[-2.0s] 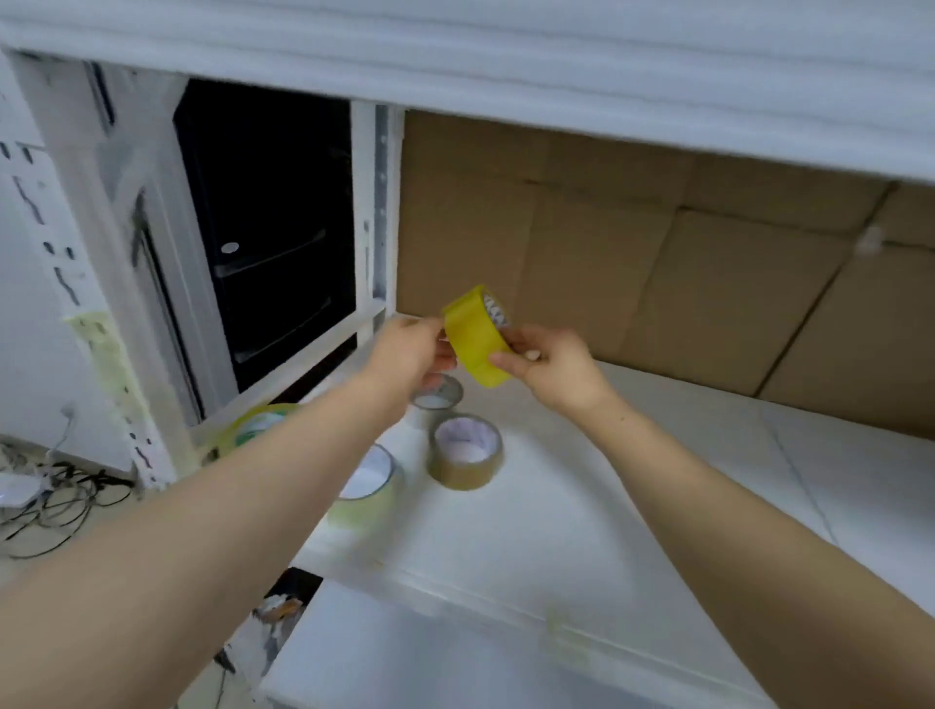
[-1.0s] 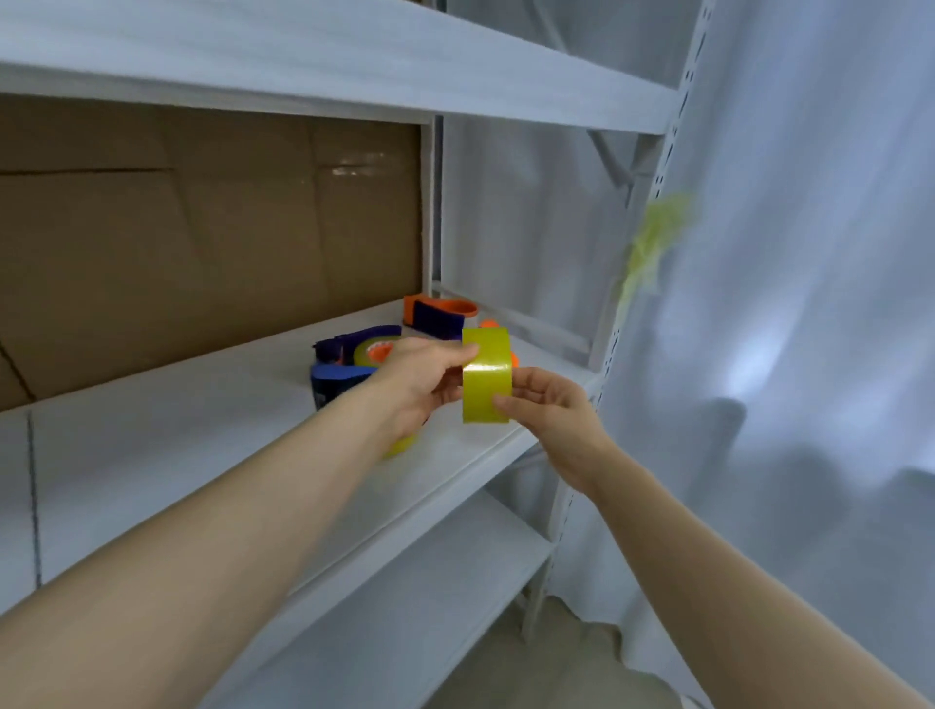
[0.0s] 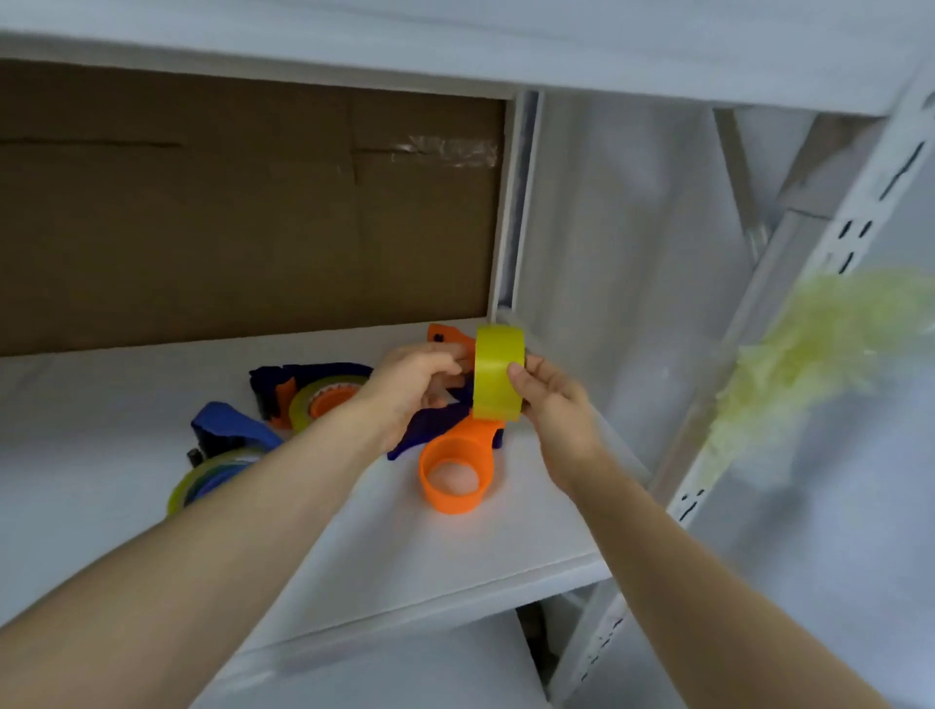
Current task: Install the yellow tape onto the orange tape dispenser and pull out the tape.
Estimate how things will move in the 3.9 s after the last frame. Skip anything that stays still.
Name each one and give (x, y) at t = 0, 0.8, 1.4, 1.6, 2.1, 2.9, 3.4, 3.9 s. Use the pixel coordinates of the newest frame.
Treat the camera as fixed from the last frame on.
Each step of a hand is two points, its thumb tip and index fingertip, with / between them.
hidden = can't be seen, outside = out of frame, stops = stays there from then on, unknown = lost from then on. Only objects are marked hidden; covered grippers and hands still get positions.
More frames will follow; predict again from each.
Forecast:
yellow tape roll with patterned white core: (498, 373) (529, 396) (451, 422) (438, 431) (436, 425) (444, 421) (434, 427) (433, 424)
orange and navy tape dispenser: (454, 450) (454, 394) (422, 366) (416, 456) (455, 483) (452, 493) (440, 501) (436, 500)
left hand: (459, 368)/(474, 352) (423, 368)/(439, 372) (415, 392)/(434, 394) (429, 386)/(446, 395) (420, 376)/(429, 389) (432, 409)/(439, 399) (431, 423)/(445, 390) (429, 424)/(442, 383)
right hand: (508, 366)/(495, 365) (560, 377)/(556, 372) (464, 421)/(464, 389) (453, 431)/(456, 396) (457, 465)/(460, 423) (459, 450)/(461, 412) (445, 460)/(451, 413) (448, 446)/(450, 418)

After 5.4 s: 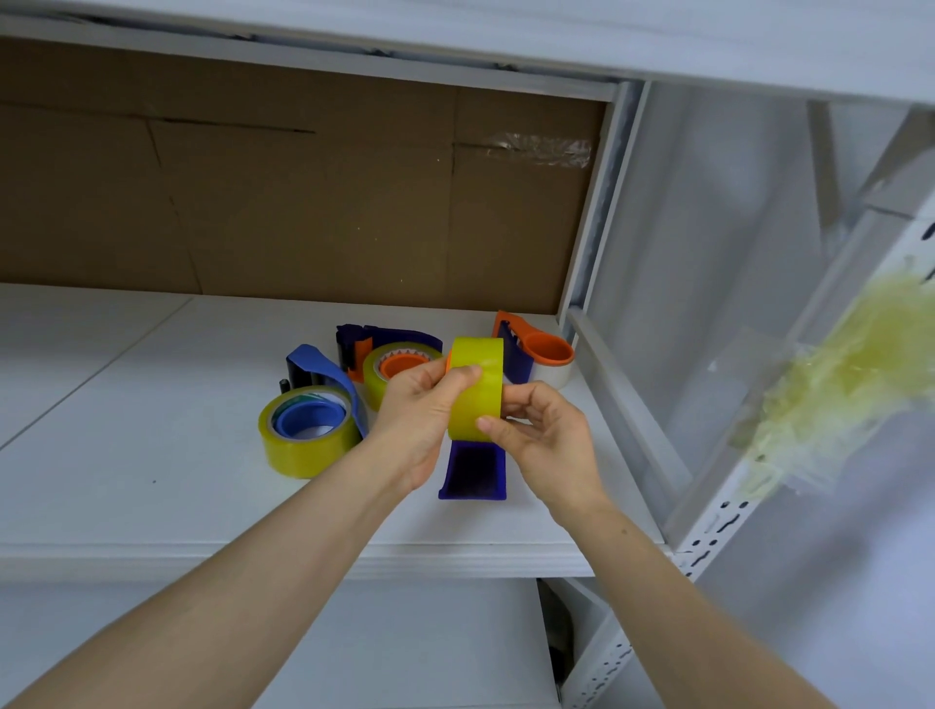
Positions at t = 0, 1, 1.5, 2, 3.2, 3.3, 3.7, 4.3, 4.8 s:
yellow tape roll with patterned white core: (475, 389) (475, 413) (485, 410) (479, 403) (524, 426) (520, 413) (500, 385) (496, 386) (500, 401)
orange and navy tape dispenser: (470, 446) (449, 460) (447, 461) (444, 451) (469, 366) (471, 364) (465, 381) (461, 369) (479, 361)
left hand: (479, 364)/(487, 360) (461, 351)/(484, 371) (502, 410)/(504, 379) (498, 421)/(489, 384) (471, 389)/(493, 369) (478, 374)/(509, 366) (509, 392)/(490, 352) (536, 426)/(510, 363) (508, 461)/(504, 409)
right hand: (475, 420)/(488, 398) (482, 384)/(480, 371) (505, 347)/(504, 347) (501, 368)/(490, 352) (532, 359)/(519, 362) (526, 346)/(514, 349) (575, 318)/(563, 340) (508, 402)/(514, 361) (507, 356)/(505, 347)

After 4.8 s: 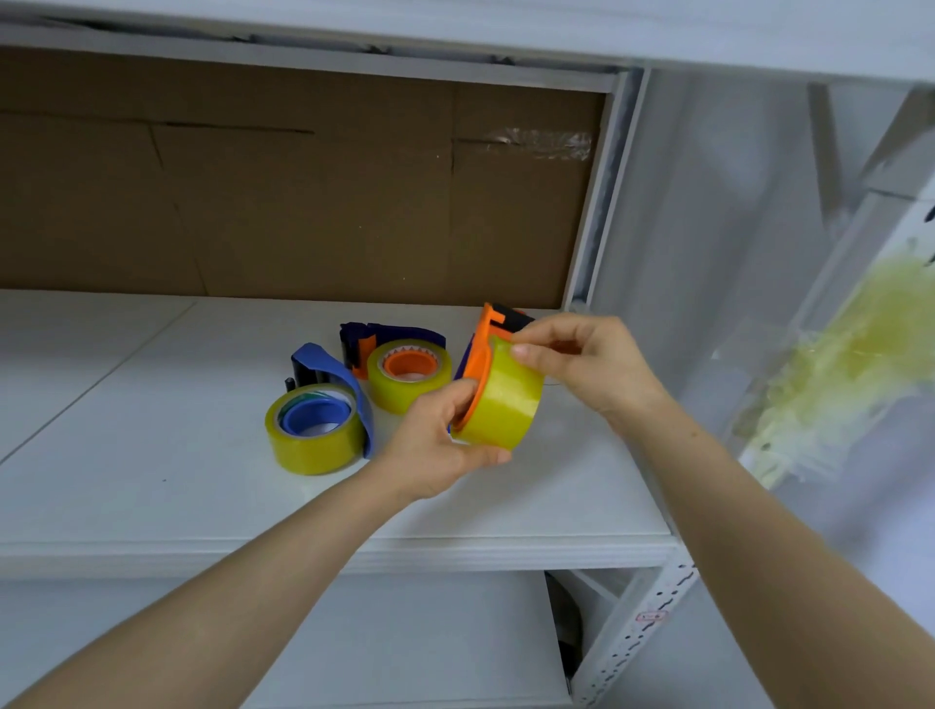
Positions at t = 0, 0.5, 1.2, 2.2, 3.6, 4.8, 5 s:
yellow tape roll with patterned white core: (503, 395) (497, 420) (504, 420) (487, 418) stops
orange and navy tape dispenser: (481, 355) (475, 403) (492, 382) (523, 369) (516, 369) (531, 368) (534, 369)
left hand: (512, 454)/(507, 403) (526, 423)/(516, 396) (528, 412)/(495, 419) (518, 395)/(507, 403) (523, 393)/(503, 405) (503, 401)/(508, 405) (508, 378)/(511, 391)
right hand: (509, 349)/(507, 341) (516, 356)/(515, 359) (555, 346)/(551, 357) (541, 340)/(544, 337) (551, 362)/(548, 328) (542, 314)/(556, 320) (557, 305)/(569, 308)

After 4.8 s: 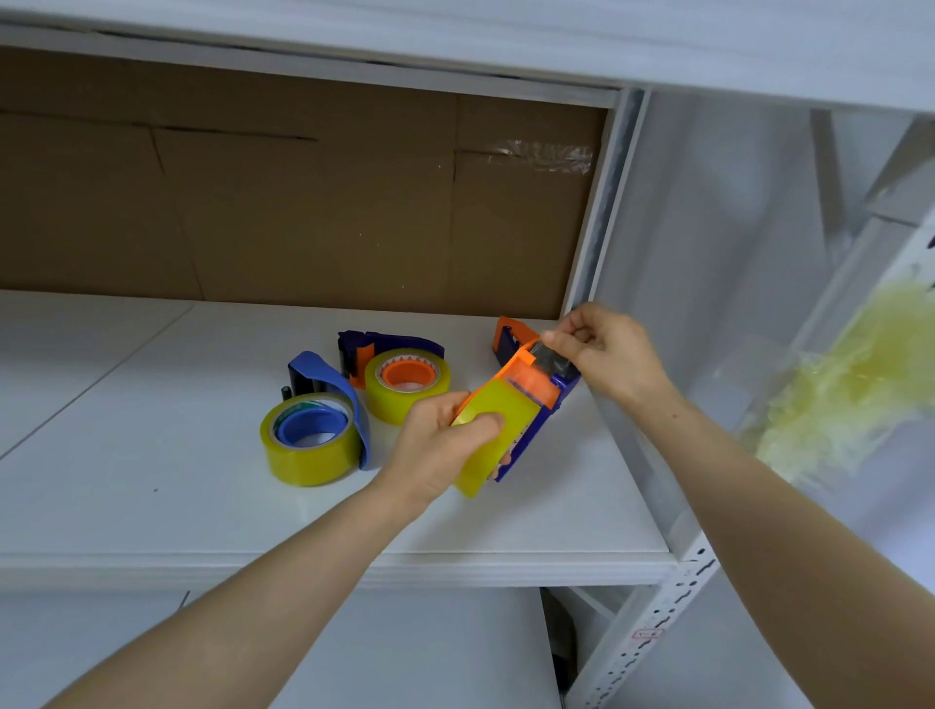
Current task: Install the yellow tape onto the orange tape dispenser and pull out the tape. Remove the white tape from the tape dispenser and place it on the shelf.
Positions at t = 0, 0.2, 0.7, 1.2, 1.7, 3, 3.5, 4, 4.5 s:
yellow tape roll with patterned white core: (494, 433) (492, 437) (481, 438) (467, 433) (464, 425) (509, 427) (496, 456) stops
orange and navy tape dispenser: (532, 383) (540, 384) (522, 388) (519, 383) (511, 374) (505, 391) (488, 411) stops
orange and navy tape dispenser with yellow label: (511, 336) (511, 336) (511, 336) (511, 336) (511, 336) (511, 336) (495, 334) (489, 296) (407, 290)
left hand: (503, 416)/(508, 420) (509, 393)/(511, 406) (502, 392)/(498, 405) (484, 388)/(466, 400) (476, 377)/(456, 403) (427, 360)/(432, 369) (434, 367)/(433, 360) (423, 345)/(435, 337) (459, 329)/(444, 339)
right hand: (543, 328)/(557, 334) (558, 319)/(570, 322) (563, 327)/(572, 327) (528, 358)/(522, 363) (580, 300)/(538, 312) (526, 417)/(536, 406) (546, 346)/(548, 350) (521, 343)/(526, 327) (442, 373)/(431, 362)

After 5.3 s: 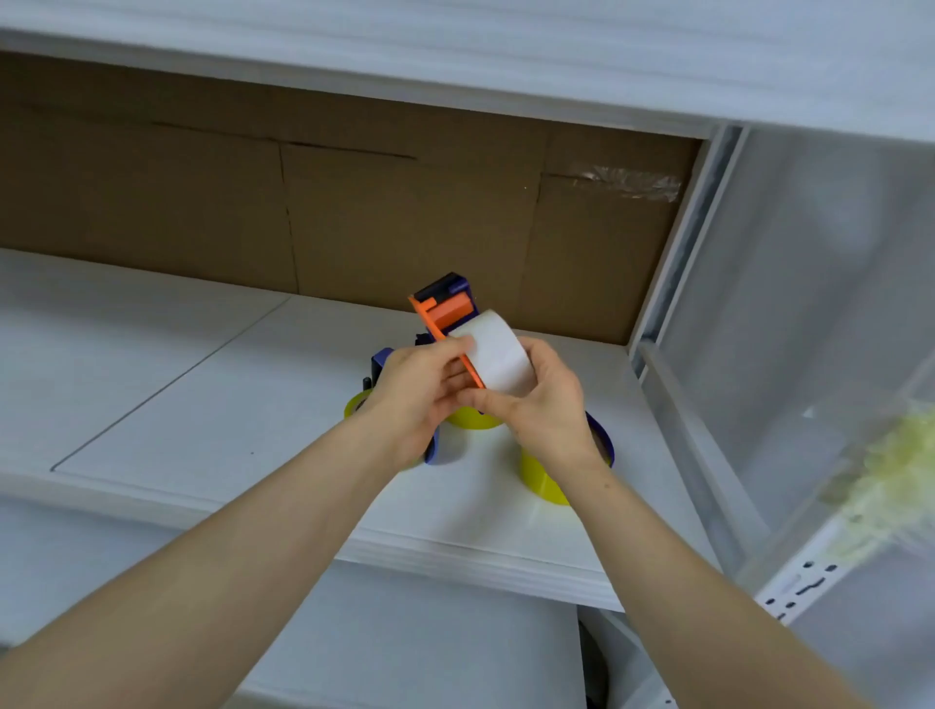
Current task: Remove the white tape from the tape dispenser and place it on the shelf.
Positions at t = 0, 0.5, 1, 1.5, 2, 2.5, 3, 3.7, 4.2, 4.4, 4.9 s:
orange and navy tape dispenser with yellow label: (449, 319) (452, 328) (404, 316) (411, 319) (432, 372) (466, 454) (495, 471) (486, 464) stops
white tape roll: (494, 355) (489, 357) (501, 382) (489, 433) (538, 449) (575, 430) (607, 452) (129, 370) outside outside outside
left hand: (473, 337)/(484, 347) (460, 333)/(468, 341) (404, 326)/(409, 327) (411, 340)/(394, 341) (394, 393)/(399, 409) (422, 447)/(428, 478) (471, 454)/(455, 496) (16, 402)/(5, 411) outside outside outside
right hand: (459, 394)/(493, 344) (485, 370)/(492, 359) (494, 394)/(498, 378) (496, 434)/(492, 416) (567, 394)/(559, 390) (610, 399)/(613, 382) (647, 426)/(652, 409) (140, 359)/(152, 312) outside outside outside

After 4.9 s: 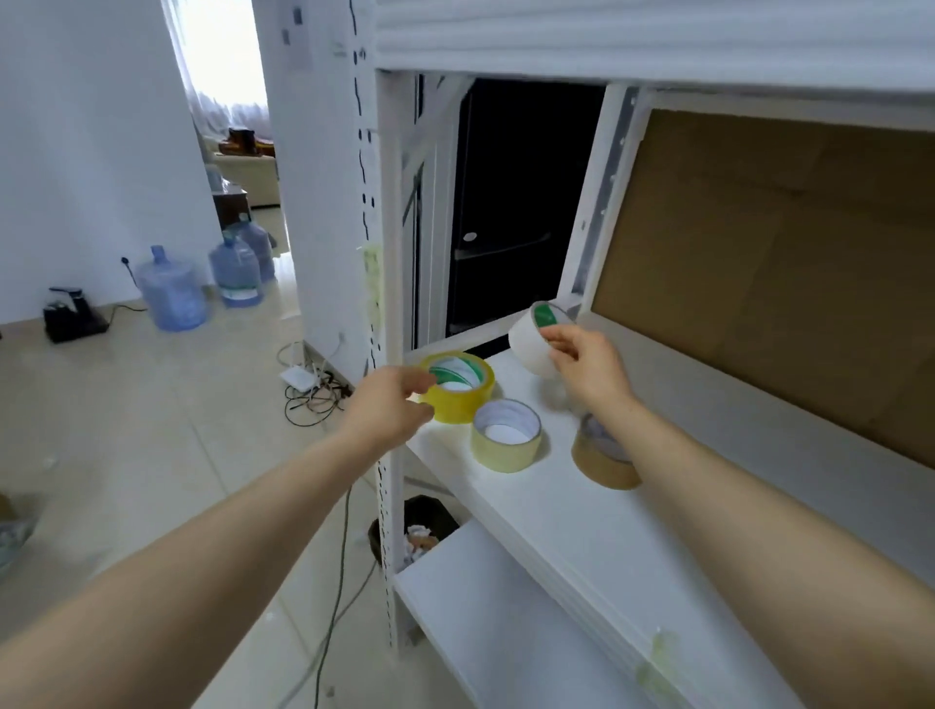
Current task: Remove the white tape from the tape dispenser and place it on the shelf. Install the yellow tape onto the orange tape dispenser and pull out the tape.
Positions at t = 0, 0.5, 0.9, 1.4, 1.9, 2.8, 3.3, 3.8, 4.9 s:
white tape roll: (541, 338) (484, 336) hidden hidden hidden hidden hidden hidden hidden
yellow tape roll with green and white core: (454, 386) (453, 374) (617, 384) hidden hidden hidden hidden hidden hidden
left hand: (427, 408)/(432, 375) (454, 385)/(461, 381) (613, 327)/(635, 343) unknown
right hand: (556, 351)/(541, 331) (531, 380)/(515, 357) (675, 398)/(692, 359) unknown

